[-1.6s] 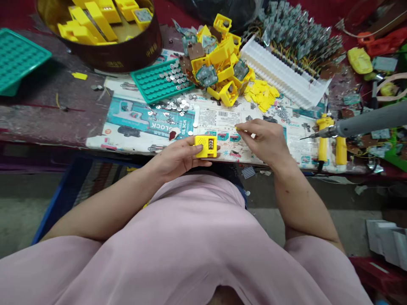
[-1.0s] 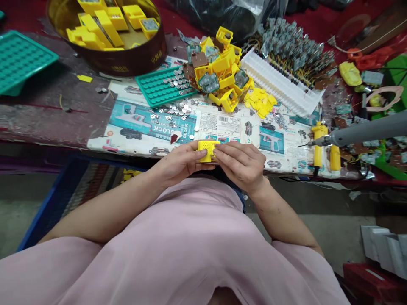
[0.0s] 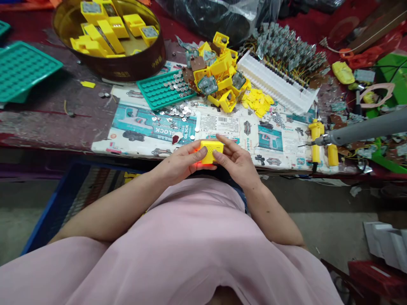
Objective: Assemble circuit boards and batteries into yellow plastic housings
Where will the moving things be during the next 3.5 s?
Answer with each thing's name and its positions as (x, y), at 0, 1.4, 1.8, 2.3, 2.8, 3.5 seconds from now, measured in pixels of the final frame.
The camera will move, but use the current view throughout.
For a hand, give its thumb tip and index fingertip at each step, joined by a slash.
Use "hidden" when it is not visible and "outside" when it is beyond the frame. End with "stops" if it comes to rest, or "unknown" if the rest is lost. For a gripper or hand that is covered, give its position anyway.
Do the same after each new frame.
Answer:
yellow plastic housing: (211, 152) (215, 143) (217, 147) (217, 151) (219, 153) (218, 149)
circuit board with grey button pad: hidden (214, 143) (216, 147) (218, 151) (220, 153) (219, 148)
left hand: (212, 149)/(221, 144) (215, 146)/(211, 131) (217, 151)/(213, 134) (217, 154)/(213, 134) (219, 157)/(216, 135) (215, 153)/(216, 135)
right hand: (213, 154)/(210, 135) (223, 154)/(233, 132) (218, 153)/(218, 137) (220, 147)/(215, 142) (212, 150)/(216, 143) (212, 153)/(215, 136)

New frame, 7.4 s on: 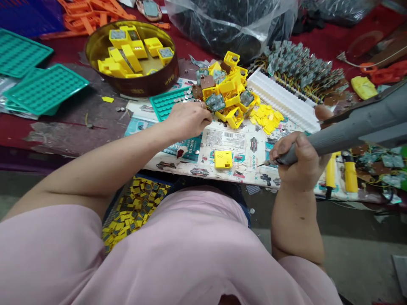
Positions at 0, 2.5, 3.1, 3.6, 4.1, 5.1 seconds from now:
grey electric screwdriver: (353, 127) hidden (391, 156) (386, 146) (383, 141) (304, 116)
left hand: (206, 120)/(209, 121) (223, 167)/(228, 160) (224, 165)/(229, 152) (224, 148)/(220, 148) (221, 165)/(224, 144) (226, 167)/(230, 153)

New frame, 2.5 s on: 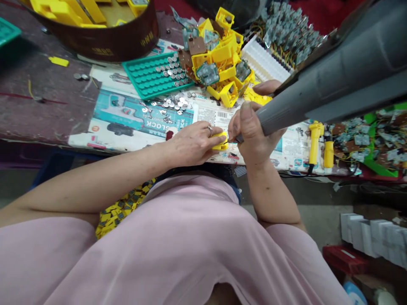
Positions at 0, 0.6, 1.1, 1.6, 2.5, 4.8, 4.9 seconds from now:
grey electric screwdriver: hidden outside (382, 119) (370, 118) (322, 78) (361, 137) (361, 137)
circuit board with grey button pad: hidden hidden (216, 140) (218, 139) (221, 141) (212, 132) (210, 132)
left hand: (217, 149)/(222, 142) (218, 146)/(222, 133) (218, 129)/(213, 129) (214, 147)/(218, 125) (220, 149)/(224, 134) (218, 130)/(216, 127) (219, 130)/(215, 130)

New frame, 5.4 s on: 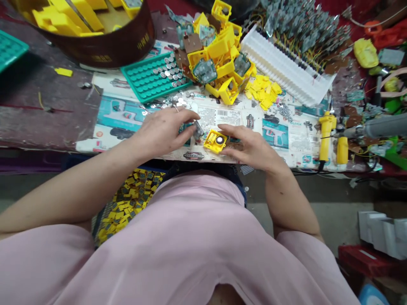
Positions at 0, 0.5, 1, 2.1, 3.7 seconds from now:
yellow soldering gun: (326, 131) (326, 131) (326, 131) (326, 131) outside
left hand: (197, 126)/(199, 119) (212, 149)/(215, 134) (210, 149)/(213, 135) (219, 151)/(217, 133) (275, 157)/(287, 143)
right hand: (222, 152)/(217, 127) (226, 142)/(219, 123) (233, 132)/(223, 116) (223, 142)/(223, 141) (363, 184)/(402, 166)

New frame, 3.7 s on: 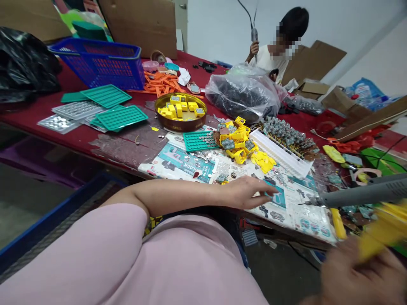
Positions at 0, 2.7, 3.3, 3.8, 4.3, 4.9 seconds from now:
circuit board with grey button pad: hidden (235, 178) (238, 178) (244, 186) stops
small round speaker: hidden (242, 178) (246, 182) (250, 183) stops
yellow soldering gun: (385, 230) (288, 194) (257, 178) (291, 196) (284, 208) (275, 222)
left hand: (271, 200)/(279, 194) (237, 178)/(234, 180) (240, 180)/(238, 182) (247, 183)/(242, 187) (244, 185)/(240, 188) (242, 185)/(238, 187)
right hand: (340, 236)/(364, 226) (277, 200)/(288, 182) (248, 182)/(245, 174) (267, 194)/(271, 181) unknown

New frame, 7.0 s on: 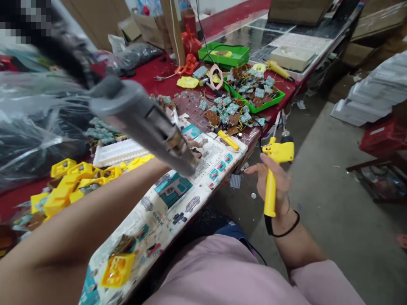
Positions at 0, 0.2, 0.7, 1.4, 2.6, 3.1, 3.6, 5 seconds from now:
yellow soldering gun: (275, 163) (264, 154) (258, 149) (246, 147) (257, 147) hidden hidden (175, 169)
right hand: (256, 167)/(260, 155) (247, 160)/(247, 153) (238, 153)/(242, 146) (229, 151)/(231, 144) (237, 156)/(243, 145) unknown

